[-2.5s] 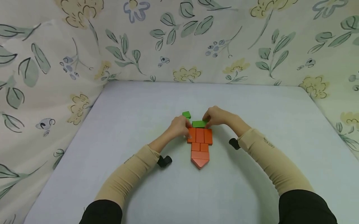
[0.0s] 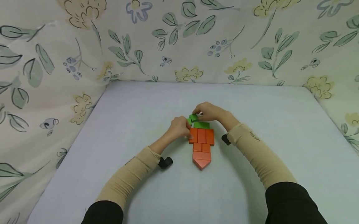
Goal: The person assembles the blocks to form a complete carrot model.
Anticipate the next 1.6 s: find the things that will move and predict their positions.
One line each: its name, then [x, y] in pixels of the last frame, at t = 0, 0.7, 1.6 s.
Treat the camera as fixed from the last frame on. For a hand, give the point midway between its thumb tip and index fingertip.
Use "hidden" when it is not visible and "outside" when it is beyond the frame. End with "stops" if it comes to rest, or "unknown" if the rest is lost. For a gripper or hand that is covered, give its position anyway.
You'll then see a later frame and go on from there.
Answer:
small green cube: [189, 121] hidden [209, 114]
right hand: [195, 116] [189, 120] [209, 115]

